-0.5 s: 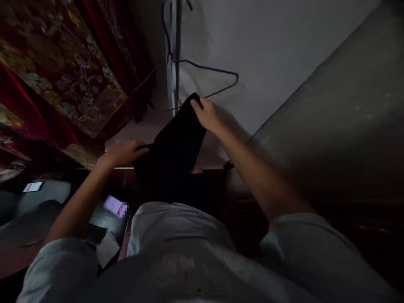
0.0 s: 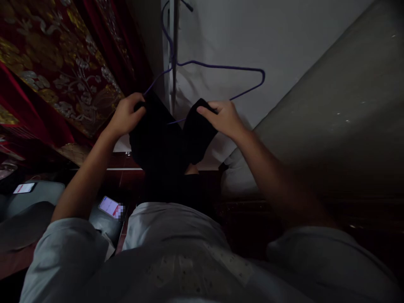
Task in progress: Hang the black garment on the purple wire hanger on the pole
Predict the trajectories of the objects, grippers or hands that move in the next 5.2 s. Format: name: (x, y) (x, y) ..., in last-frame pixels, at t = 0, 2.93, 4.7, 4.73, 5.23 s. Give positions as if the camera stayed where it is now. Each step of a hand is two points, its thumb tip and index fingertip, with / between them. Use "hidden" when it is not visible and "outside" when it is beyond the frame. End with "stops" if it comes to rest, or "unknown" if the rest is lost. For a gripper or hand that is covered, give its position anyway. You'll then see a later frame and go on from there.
black garment: (169, 150) (147, 145) (160, 127) (160, 129) (171, 122)
purple wire hanger: (180, 80) (172, 88) (179, 65) stops
left hand: (145, 107)/(145, 108) (128, 119)/(139, 118) unknown
right hand: (200, 108)/(210, 118) (200, 117)/(209, 82) (172, 155)/(176, 162) (174, 155)/(177, 165) (180, 156)/(184, 172)

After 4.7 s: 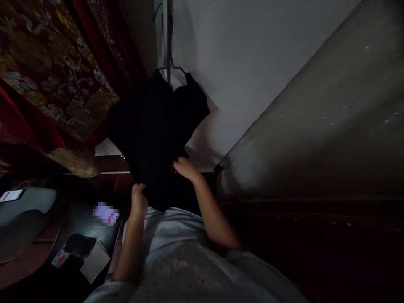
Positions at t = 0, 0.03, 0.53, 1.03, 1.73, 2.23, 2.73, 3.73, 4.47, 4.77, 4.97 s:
black garment: (155, 130) (156, 133) (166, 126) (162, 125) (162, 128) (179, 136) (166, 128) (178, 175) (164, 158) (174, 151) (170, 146)
purple wire hanger: (172, 70) (172, 70) (172, 70) (172, 70) (172, 70) (172, 70) (172, 70) (172, 70) (172, 70) (184, 74) (182, 73)
right hand: (168, 158)/(172, 166) (170, 159)/(173, 169) (176, 160)/(180, 176) (171, 166)/(172, 178) (178, 79)/(173, 98) (180, 86)/(181, 107) (172, 149)/(169, 158) (182, 154)/(184, 159) (182, 112)/(187, 117) (206, 105)/(220, 112) (203, 109)/(215, 118)

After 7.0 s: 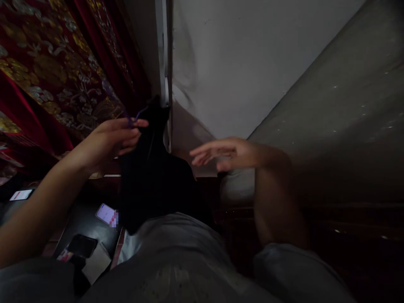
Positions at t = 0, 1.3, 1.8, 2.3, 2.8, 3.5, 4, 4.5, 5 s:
black garment: (151, 173) (171, 132) (166, 128) (167, 130) (162, 132) (168, 130) (168, 141) (183, 160) (168, 184)
purple wire hanger: (135, 124) (162, 83) stops
left hand: (130, 101)/(132, 105) (165, 159)/(162, 154) (174, 173)/(170, 165) (173, 172)/(173, 169) (174, 170)/(173, 172) (146, 96)/(145, 96) (135, 152)/(139, 158) (169, 149)/(168, 153) (175, 152)/(178, 149)
right hand: (210, 168)/(187, 154) (231, 100)/(231, 110) (168, 169)/(174, 166) (173, 167)/(177, 172) (173, 91)/(179, 110) (169, 118)/(178, 123) (192, 154)/(194, 158) unknown

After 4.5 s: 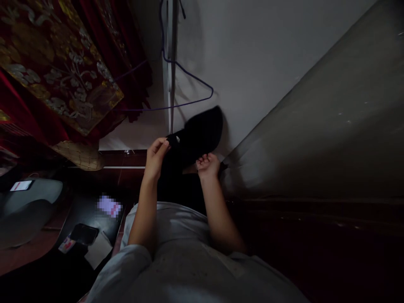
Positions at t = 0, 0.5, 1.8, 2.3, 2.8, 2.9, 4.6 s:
black garment: (185, 151) (168, 177) (167, 150) (174, 151) (168, 147) (171, 143) (187, 107)
purple wire hanger: (165, 77) (165, 77) (165, 77) (173, 72) (173, 73) (174, 67) (159, 38)
left hand: (170, 140)/(169, 144) (177, 142)/(180, 140) (125, 136)/(122, 143) (133, 138)/(133, 136) (130, 90)/(134, 83) (136, 91)/(141, 84) (129, 84)/(127, 91)

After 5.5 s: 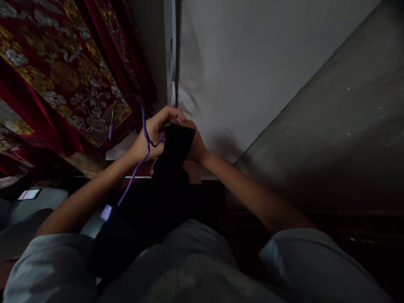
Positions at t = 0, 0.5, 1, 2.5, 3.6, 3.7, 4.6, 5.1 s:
black garment: (155, 198) (162, 155) (166, 129) (184, 130) (168, 135) (165, 134) (179, 125) (186, 127)
purple wire hanger: (148, 146) (190, 102) (176, 74) (182, 86) stops
left hand: (193, 138)/(184, 121) (136, 122)/(139, 127) (161, 164)/(155, 159) (184, 175)/(186, 170) (173, 175)/(175, 176) (175, 170)/(175, 168) (124, 145)/(129, 151) (129, 120)/(130, 128)

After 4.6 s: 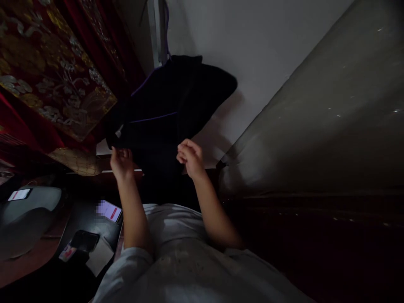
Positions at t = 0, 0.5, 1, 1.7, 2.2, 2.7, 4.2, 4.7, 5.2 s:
black garment: (167, 114) (175, 116) (167, 134) (173, 169) (193, 154) (168, 158) (180, 132) (173, 127) (175, 135)
purple wire hanger: (165, 66) (165, 66) (165, 66) (165, 66) (165, 66) (165, 66) (162, 65) (163, 67) (152, 58)
left hand: (110, 139)/(117, 145) (114, 110)/(116, 119) (131, 142)/(139, 147) (182, 136)/(178, 139) (170, 168)/(165, 166) (144, 173)/(138, 171) (130, 82)/(125, 91) (129, 79)/(121, 86) (136, 59)/(145, 58)
right hand: (180, 143)/(185, 151) (187, 138)/(193, 146) (178, 146)/(182, 153) (184, 148)/(178, 150) (214, 99)/(218, 102) unknown

